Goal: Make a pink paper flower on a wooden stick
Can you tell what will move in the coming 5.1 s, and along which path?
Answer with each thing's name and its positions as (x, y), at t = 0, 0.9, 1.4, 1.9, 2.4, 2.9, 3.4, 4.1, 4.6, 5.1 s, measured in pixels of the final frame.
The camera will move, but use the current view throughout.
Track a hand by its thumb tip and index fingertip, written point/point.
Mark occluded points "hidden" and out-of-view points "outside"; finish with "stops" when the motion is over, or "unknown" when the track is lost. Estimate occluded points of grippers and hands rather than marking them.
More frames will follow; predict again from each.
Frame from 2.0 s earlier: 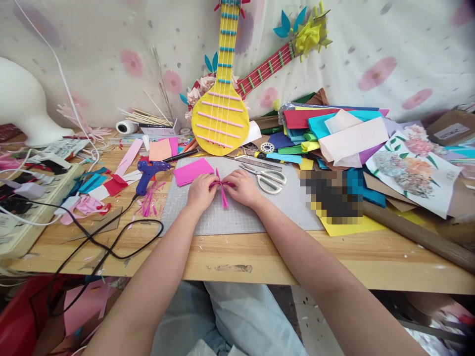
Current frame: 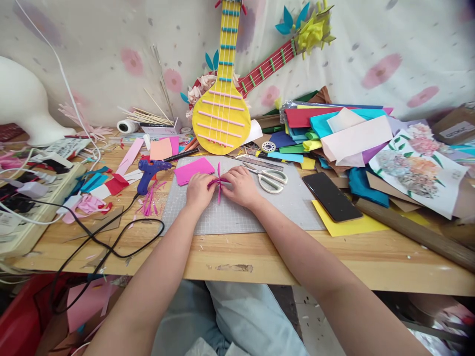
left hand: (217, 183)/(218, 181) (221, 186)/(222, 186) (219, 186)/(218, 184) (210, 185)/(211, 184) (207, 185)/(205, 187) (216, 190)/(212, 171) (220, 186)/(221, 186) (217, 186)/(217, 186) (213, 183)/(212, 183) (212, 184)/(209, 173)
right hand: (222, 187)/(220, 180) (224, 185)/(224, 187) (229, 185)/(227, 185) (236, 183)/(233, 182) (238, 182)/(236, 182) (232, 184)/(231, 182) (224, 186)/(224, 185) (229, 184)/(228, 184) (239, 179)/(235, 179) (243, 172)/(241, 173)

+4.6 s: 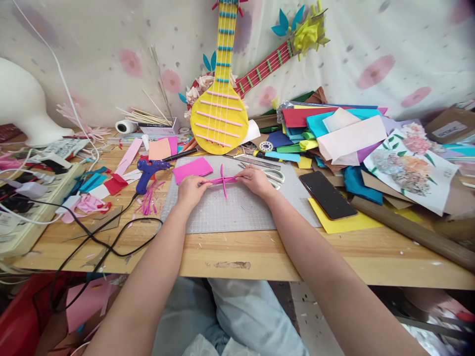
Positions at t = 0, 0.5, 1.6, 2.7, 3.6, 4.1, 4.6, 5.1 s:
yellow paper lute: (220, 101) (220, 101) (220, 101) (220, 101) (220, 101) (220, 100) (212, 96) (144, 79)
left hand: (211, 183)/(210, 183) (211, 184)/(207, 173) (190, 174)/(195, 175) (192, 173)/(195, 174) (199, 155)/(202, 156) (198, 138)/(195, 140) (196, 139)/(194, 136) (168, 135)/(162, 135)
right hand: (237, 178)/(234, 178) (241, 171)/(239, 173) (249, 164)/(246, 167) (256, 160)/(253, 161) (260, 164)/(257, 164) unknown

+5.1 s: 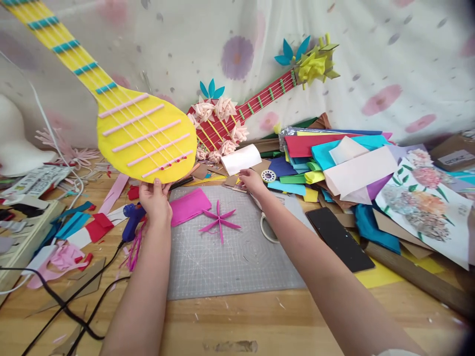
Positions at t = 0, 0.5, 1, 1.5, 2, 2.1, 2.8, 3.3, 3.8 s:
yellow paper lute: (132, 119) (127, 114) (129, 113) (85, 102) (36, 94) (48, 95) (50, 102) (56, 104) (126, 113)
curled white paper: (241, 159) (234, 156) stops
left hand: (160, 176)/(154, 173) (155, 175)/(148, 173) (157, 173)/(150, 171) (134, 170)/(123, 173) (111, 179)/(88, 176) (115, 178)/(94, 176) (117, 177)/(101, 177) (119, 174)/(105, 178) (150, 172)/(141, 172)
right hand: (239, 177)/(238, 171) (239, 164)/(232, 158) (242, 178)/(243, 175) (230, 174)/(230, 172) (190, 176)/(184, 172) (194, 178)/(190, 176) (217, 179)/(215, 178) (203, 179)/(202, 179) (217, 168)/(221, 172)

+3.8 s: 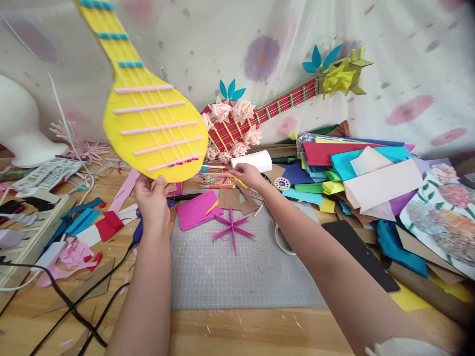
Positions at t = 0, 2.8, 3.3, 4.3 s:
yellow paper lute: (148, 111) (222, 134) stops
small magenta paper square: (177, 188) (168, 187) (162, 194) (162, 194)
left hand: (167, 174)/(157, 173) (158, 186)/(165, 183) (155, 183)/(163, 175) (167, 185)/(166, 195)
right hand: (231, 172)/(234, 175) (240, 179)/(242, 177) (240, 179)/(242, 178) (256, 193)/(257, 198)

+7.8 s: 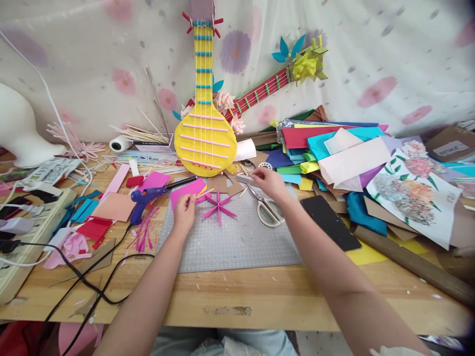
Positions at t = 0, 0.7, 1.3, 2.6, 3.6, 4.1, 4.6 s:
thin wooden stick: (203, 195) (202, 196) (197, 196) (190, 189) (196, 192) stops
light blue paper strip: (291, 178) (277, 164) hidden hidden (273, 181) stops
left hand: (194, 195)/(197, 201) (195, 196)/(195, 205) (189, 194)/(191, 200) (182, 191)/(184, 196) (189, 194)/(190, 195) (190, 194)/(192, 196) (193, 195)/(194, 196)
right hand: (251, 176)/(251, 177) (281, 158)/(276, 152) (267, 180)/(258, 164) (274, 155)/(275, 137) (245, 163)/(242, 162) (238, 158)/(237, 158) (236, 160)/(237, 158)

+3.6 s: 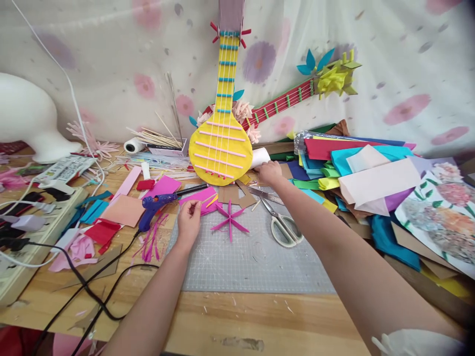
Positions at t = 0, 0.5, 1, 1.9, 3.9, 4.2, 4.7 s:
yellow paper lute: (222, 133) (222, 133) (222, 133) (222, 133) (277, 132) (284, 131) (281, 132)
thin wooden stick: (207, 201) (208, 203) (209, 203) (209, 203) (209, 227) stops
left hand: (200, 203)/(201, 204) (201, 203)/(203, 205) (204, 204)/(205, 205) (200, 207)/(202, 201) (149, 171)/(156, 159) (154, 173)/(156, 166) (152, 173)/(158, 166)
right hand: (259, 174)/(256, 172) (251, 167)/(250, 167) (249, 169)/(250, 167) (257, 165)/(257, 166) (292, 163)/(289, 160) (297, 164)/(295, 161) (296, 164)/(295, 163)

